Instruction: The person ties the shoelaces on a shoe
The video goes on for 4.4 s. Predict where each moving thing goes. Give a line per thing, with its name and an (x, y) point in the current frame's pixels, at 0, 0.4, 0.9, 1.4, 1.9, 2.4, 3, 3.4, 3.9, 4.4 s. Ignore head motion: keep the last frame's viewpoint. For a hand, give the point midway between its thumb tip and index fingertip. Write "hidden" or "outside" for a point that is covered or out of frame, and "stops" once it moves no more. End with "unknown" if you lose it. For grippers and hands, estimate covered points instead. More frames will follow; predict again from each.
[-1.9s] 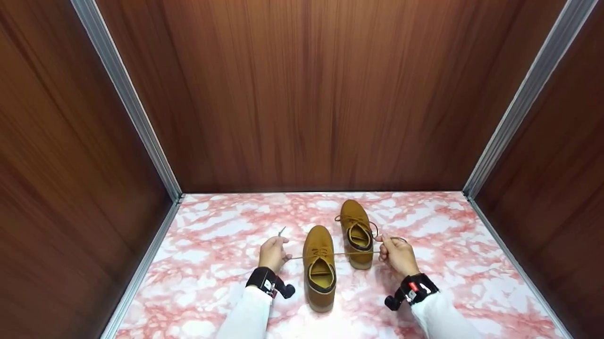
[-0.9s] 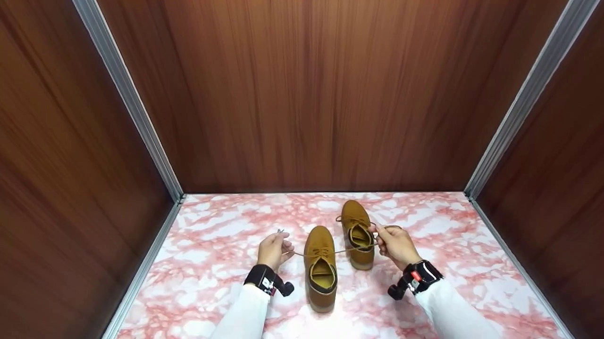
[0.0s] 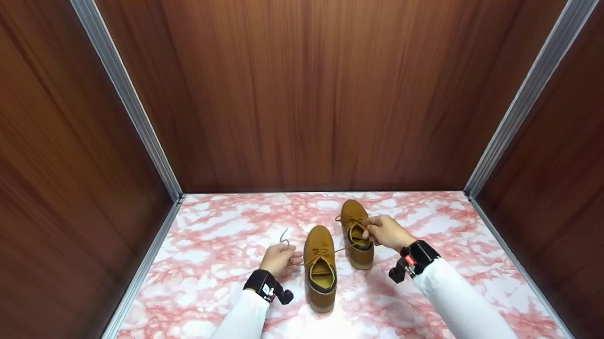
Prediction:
brown shoelace: (320, 255) (320, 255) (320, 255) (320, 255) (319, 253) (299, 256) (310, 254) (310, 253) (312, 255) (307, 258)
left hand: (301, 247) (302, 253) (305, 261) (303, 263) (303, 264) (303, 263) (305, 264) (305, 264) (305, 257) (306, 253)
right hand: (368, 223) (364, 222) (357, 218) (342, 216) (318, 220) (293, 220) (336, 223) (334, 236) (322, 250) (317, 259)

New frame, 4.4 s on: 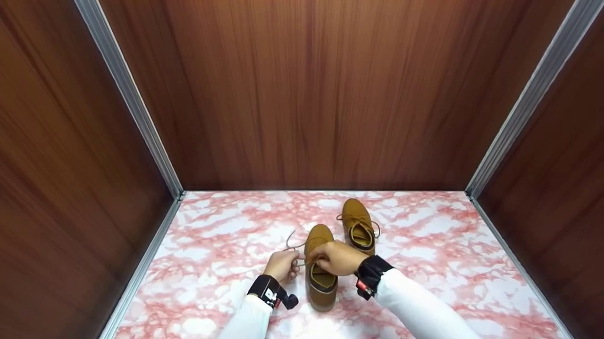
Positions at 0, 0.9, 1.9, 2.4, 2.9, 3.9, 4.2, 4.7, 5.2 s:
right hand: (318, 258) (321, 258) (324, 255) (325, 254) (325, 254) (328, 242) stops

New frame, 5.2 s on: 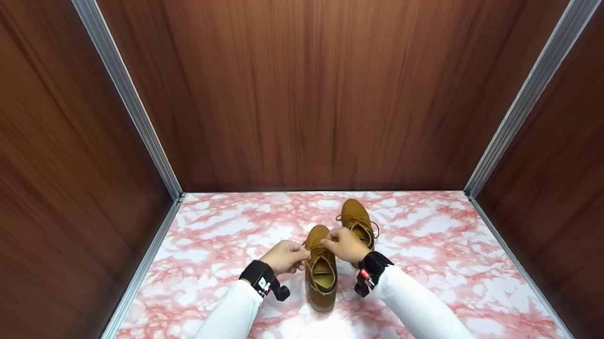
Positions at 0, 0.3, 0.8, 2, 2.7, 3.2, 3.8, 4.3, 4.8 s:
left hand: (314, 255) (317, 256) (324, 259) (322, 247) (326, 247) (326, 246) (322, 248) (319, 251) (317, 251)
right hand: (330, 242) (331, 243) (332, 242) (337, 240) (337, 237) (339, 230) (347, 237) (339, 257) (332, 262)

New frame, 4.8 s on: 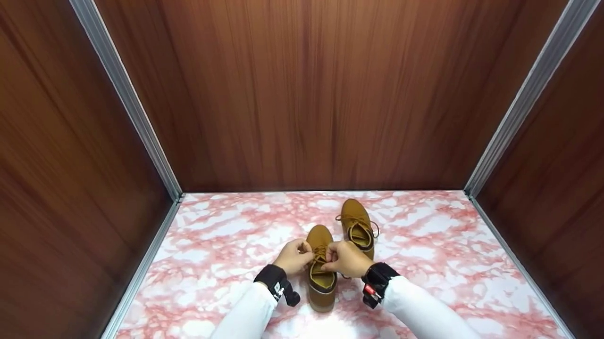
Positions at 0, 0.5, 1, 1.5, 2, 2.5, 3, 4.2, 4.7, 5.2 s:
right hand: (331, 262) (332, 258) (334, 256) (337, 255) (340, 251) (333, 250) stops

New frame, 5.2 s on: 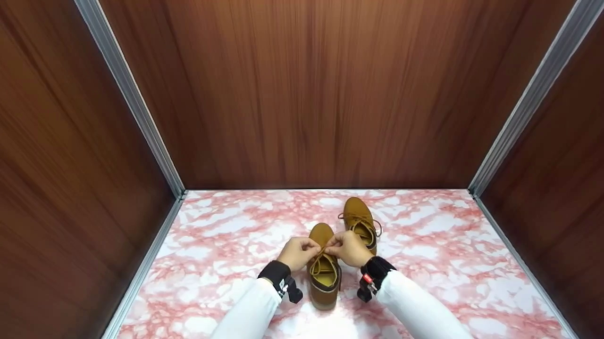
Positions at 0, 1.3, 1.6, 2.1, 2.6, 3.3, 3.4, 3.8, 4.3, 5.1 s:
left hand: (325, 247) (322, 247) (321, 247) (313, 245) (307, 244) (301, 247) (304, 244) (312, 235) (312, 247) (303, 251)
right hand: (331, 247) (337, 262) (334, 264) (340, 248) (352, 241) (358, 241) (356, 240) (351, 242) (352, 238) (368, 241)

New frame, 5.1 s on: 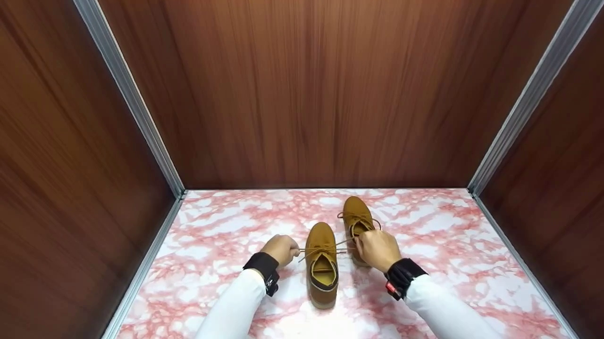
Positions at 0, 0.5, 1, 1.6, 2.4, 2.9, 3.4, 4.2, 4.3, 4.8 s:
tan lace-up shoe: (322, 265) (322, 265) (322, 265) (322, 265) (322, 265) (322, 264) (321, 261) (315, 233) stops
brown shoelace: (322, 250) (321, 251) (321, 251) (321, 251) (322, 252) (322, 251) (322, 248) (315, 223) stops
left hand: (303, 251) (299, 252) (298, 256) (304, 256) (306, 265) (318, 267) (319, 263) (313, 239) (314, 236) (314, 232)
right hand: (367, 240) (368, 242) (369, 246) (365, 260) (349, 273) (336, 279) (332, 275) (328, 244) stops

